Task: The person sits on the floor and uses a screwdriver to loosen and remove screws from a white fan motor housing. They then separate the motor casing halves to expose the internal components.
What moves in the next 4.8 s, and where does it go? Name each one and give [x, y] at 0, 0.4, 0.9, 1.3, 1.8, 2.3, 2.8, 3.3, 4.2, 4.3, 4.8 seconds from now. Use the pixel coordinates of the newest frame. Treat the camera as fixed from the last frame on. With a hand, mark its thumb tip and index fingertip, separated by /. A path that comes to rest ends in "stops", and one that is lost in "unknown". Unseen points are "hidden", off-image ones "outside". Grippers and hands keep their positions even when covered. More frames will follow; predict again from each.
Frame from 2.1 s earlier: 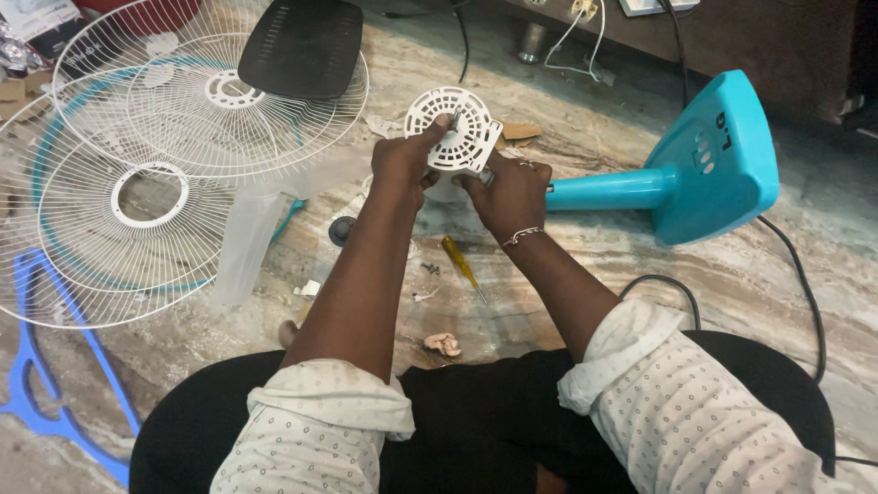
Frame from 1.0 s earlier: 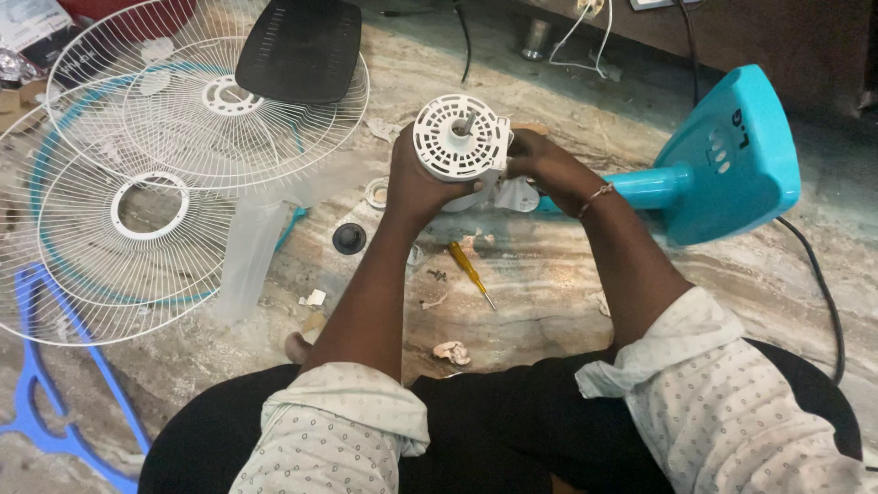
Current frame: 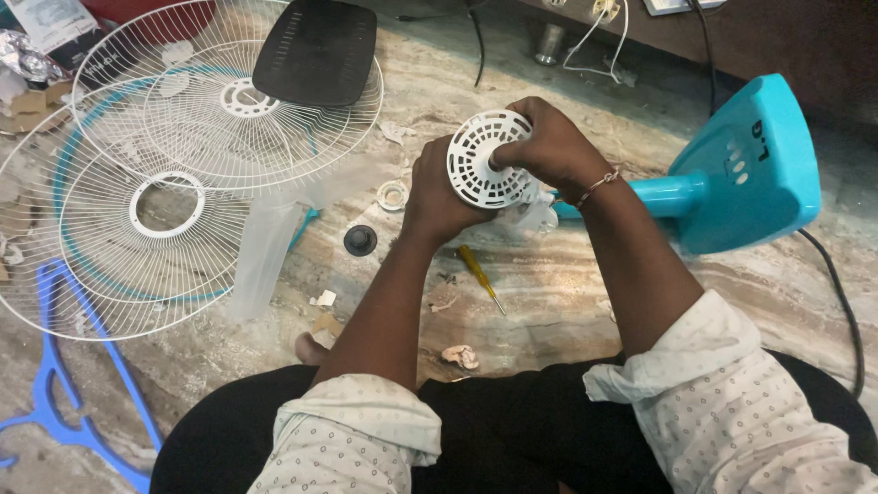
round white perforated motor cover: [490, 159] [483, 164] [488, 155] [477, 153] [479, 131] [531, 131] [546, 141] [537, 149] stops
white fan motor housing: [494, 181] [497, 183] [493, 177] [490, 175] [481, 165] [482, 163] [481, 168] [480, 172] [485, 179] [487, 179] [495, 191]
left hand: [499, 211]/[470, 142] [505, 203]/[475, 141] [507, 196]/[483, 130] [497, 202]/[462, 126] [500, 199]/[460, 123] [495, 178]/[458, 123] [463, 182]/[447, 132] [445, 178]/[449, 138] [452, 156]/[453, 155] [454, 164]/[453, 159] [449, 188]/[446, 171]
right hand: [494, 166]/[502, 123] [498, 155]/[498, 125] [510, 117]/[500, 119] [513, 112]/[505, 113] [546, 78]/[533, 83] [579, 104]/[563, 98] [573, 140]/[570, 134] [569, 150]/[566, 138] [507, 159]/[505, 159] [523, 150]/[518, 153] [580, 133]/[554, 145]

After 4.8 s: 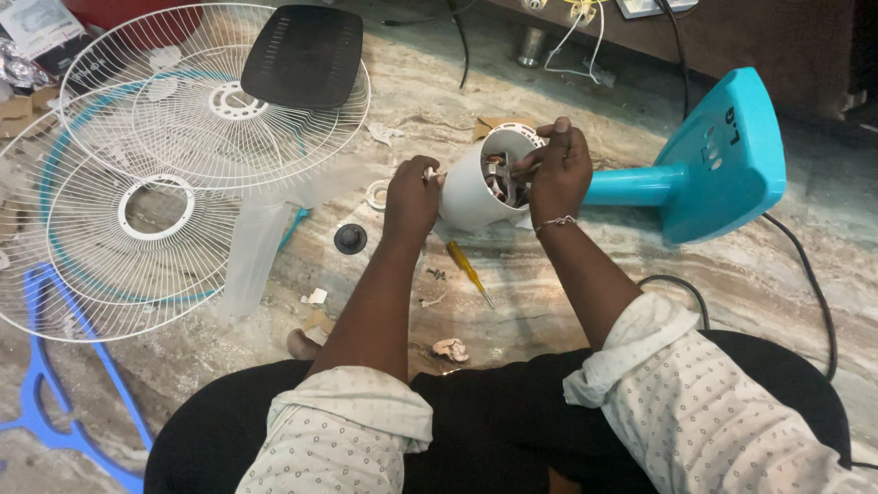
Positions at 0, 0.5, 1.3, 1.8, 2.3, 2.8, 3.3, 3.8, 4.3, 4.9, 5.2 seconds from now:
white fan motor housing: [483, 181] [497, 186] [503, 189] [500, 188] [501, 188] [508, 190] [515, 190] [492, 185] [498, 169] stops
teal fan base with stand: [705, 162] [705, 162] [705, 162] [705, 162] [705, 162] [705, 162] [705, 162] [705, 162] [736, 181] [732, 210] [730, 211]
left hand: [439, 178]/[435, 162] [442, 186]/[449, 164] [464, 174]/[459, 161] [452, 152]/[437, 192] [452, 152]/[439, 183] [455, 160]/[442, 179] [471, 188]/[465, 174] [446, 176]/[450, 172] [446, 175]/[440, 180] [457, 175]/[451, 178] [457, 187]/[457, 186]
right hand: [565, 122]/[541, 135] [606, 116]/[570, 134] [610, 105]/[577, 129] [607, 105]/[575, 128] [608, 105]/[577, 130] [616, 104]/[584, 129] [604, 99]/[578, 125] [485, 132]/[499, 105] [465, 209]/[468, 176] [472, 202]/[470, 191] [476, 202]/[474, 192]

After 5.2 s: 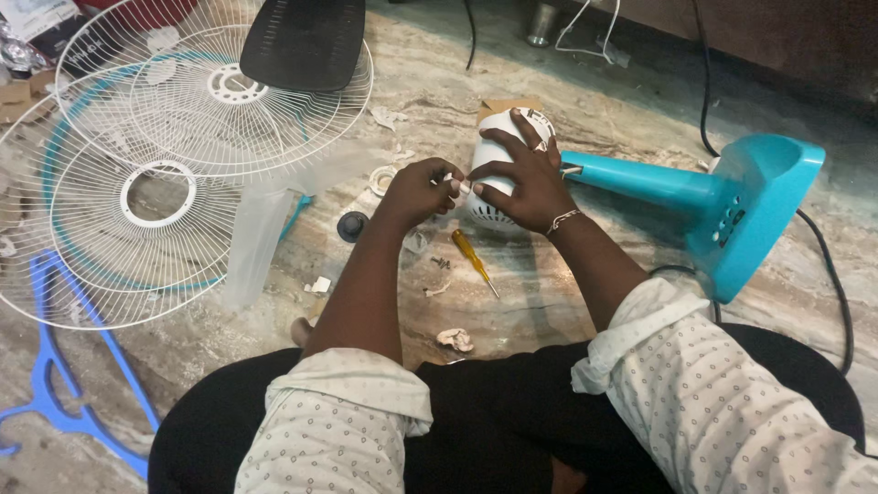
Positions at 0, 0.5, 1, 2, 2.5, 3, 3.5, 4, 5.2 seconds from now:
white fan motor housing: [505, 167] [501, 167] [507, 170] [501, 162] [501, 164] [507, 163] [505, 162] [509, 162] [500, 138]
teal fan base with stand: [734, 206] [734, 206] [734, 206] [718, 210] [704, 220] [706, 218] [706, 218] [706, 218] [709, 204]
left hand: [459, 183]/[459, 182] [450, 167]/[439, 184] [459, 185]/[459, 179] [442, 163]/[430, 187] [444, 160]/[432, 176] [459, 186]/[458, 180] [450, 163]/[446, 182] [459, 180]/[454, 183] [479, 188]/[475, 183]
right hand: [478, 198]/[476, 187] [475, 200]/[473, 191] [480, 198]/[478, 191] [477, 202]/[466, 197] [478, 228]/[467, 193] [489, 226]/[479, 194] [487, 224]/[477, 193] [492, 225]/[481, 194] [515, 204]/[501, 161]

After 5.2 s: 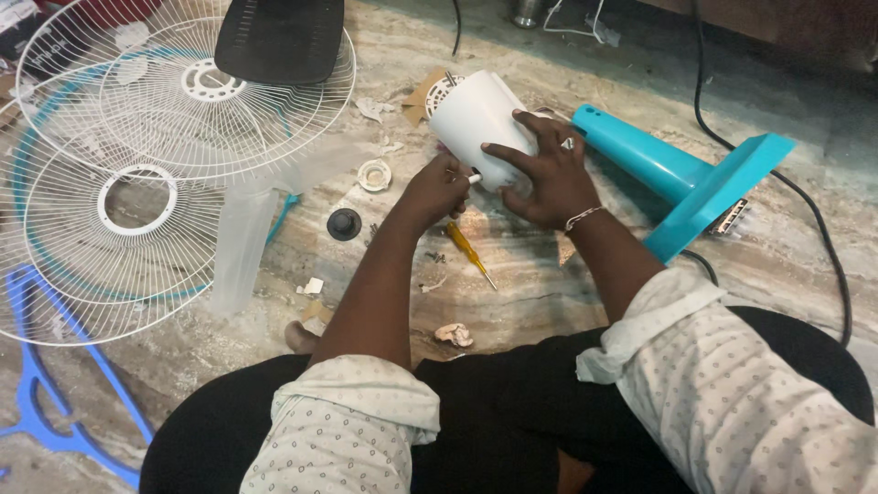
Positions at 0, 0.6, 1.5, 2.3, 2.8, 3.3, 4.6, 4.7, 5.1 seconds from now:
white fan motor housing: [487, 130] [485, 128] [488, 121] [484, 127] [486, 118] [485, 106] [486, 97] stops
teal fan base with stand: [700, 189] [694, 182] [653, 144] [640, 121] stops
left hand: [468, 182]/[464, 177] [480, 178]/[482, 195] [501, 171]/[515, 173] [502, 165]/[505, 166] [502, 135]/[510, 153] [506, 119]/[506, 151] [506, 134]/[471, 56] stops
right hand: [504, 197]/[488, 154] [492, 190]/[493, 151] [518, 161]/[545, 99] [503, 175]/[518, 166] [516, 161]/[514, 164] [508, 138]/[502, 158] [480, 130]/[507, 106] [481, 131]/[506, 105] [480, 127]/[504, 113]

